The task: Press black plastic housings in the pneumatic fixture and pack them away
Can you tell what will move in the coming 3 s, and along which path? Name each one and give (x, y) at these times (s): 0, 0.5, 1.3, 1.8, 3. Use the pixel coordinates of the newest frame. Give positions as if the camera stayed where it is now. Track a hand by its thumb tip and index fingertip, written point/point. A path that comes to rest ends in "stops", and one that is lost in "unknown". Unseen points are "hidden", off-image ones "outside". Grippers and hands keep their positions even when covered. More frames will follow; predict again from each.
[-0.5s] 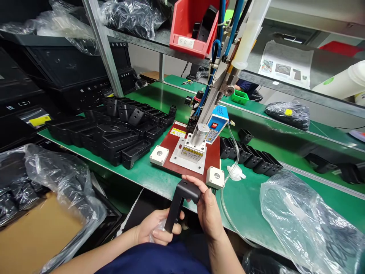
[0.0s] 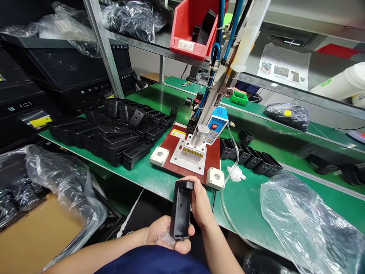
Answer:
black plastic housing: (182, 209) (182, 206) (182, 205) (182, 205) (187, 187)
small crumpled clear plastic wrap: (167, 239) (167, 237) (167, 237) (167, 235) (158, 205)
left hand: (186, 225)/(192, 233) (185, 222)/(190, 229) (182, 222)/(188, 230) (183, 222)/(187, 229) (180, 174)/(178, 188)

